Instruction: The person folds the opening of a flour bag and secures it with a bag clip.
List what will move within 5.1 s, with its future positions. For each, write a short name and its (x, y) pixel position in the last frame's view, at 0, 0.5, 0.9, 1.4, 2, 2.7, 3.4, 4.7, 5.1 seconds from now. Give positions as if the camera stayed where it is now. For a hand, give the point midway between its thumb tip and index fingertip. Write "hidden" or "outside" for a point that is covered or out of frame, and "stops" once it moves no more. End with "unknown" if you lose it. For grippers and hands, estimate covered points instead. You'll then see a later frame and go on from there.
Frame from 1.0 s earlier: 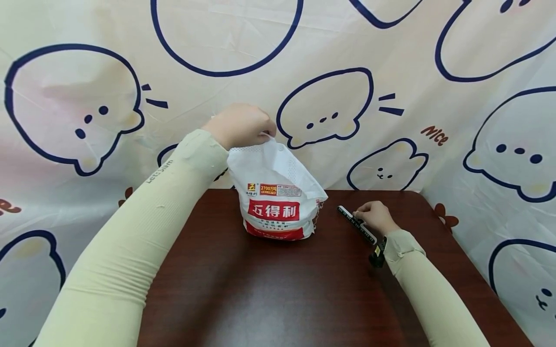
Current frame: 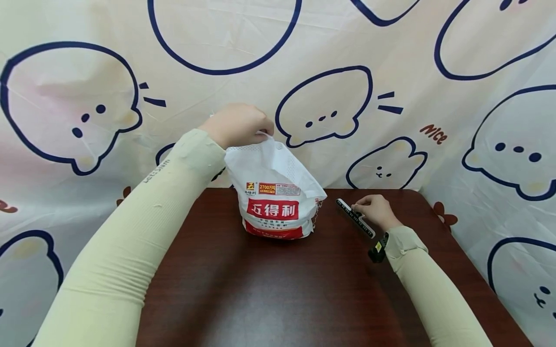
black metal bag clip: (356, 218) (354, 214) (351, 210) (353, 209) (353, 207) (353, 198) (348, 194) (347, 185) (346, 184)
right hand: (348, 207) (345, 202) (343, 200) (348, 198) (348, 195) (350, 187) (345, 186) (347, 180) (346, 179)

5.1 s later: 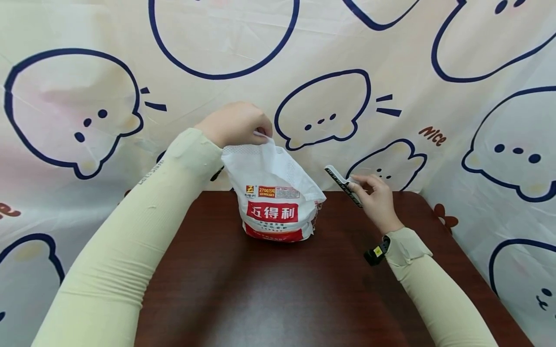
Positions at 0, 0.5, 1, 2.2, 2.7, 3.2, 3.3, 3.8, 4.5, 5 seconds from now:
black metal bag clip: (345, 186) (345, 185) (342, 185) (336, 182) (333, 182) (329, 181) (328, 180) (325, 181) (323, 182) (320, 182)
right hand: (345, 181) (345, 179) (343, 178) (337, 175) (335, 173) (331, 173) (330, 173) (326, 174) (323, 173) (320, 174)

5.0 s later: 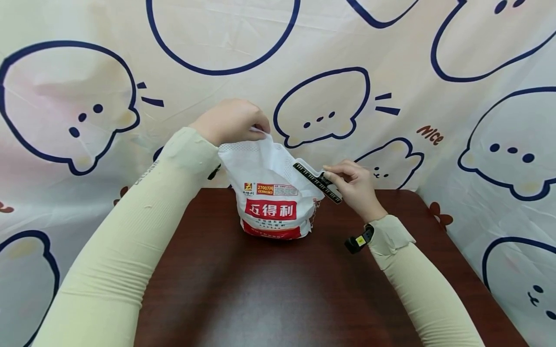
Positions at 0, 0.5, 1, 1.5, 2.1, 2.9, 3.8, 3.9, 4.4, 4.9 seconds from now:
black metal bag clip: (319, 180) (316, 180) (314, 180) (311, 180) (308, 181) stops
right hand: (319, 172) (317, 170) (314, 171) (311, 171) (309, 172) stops

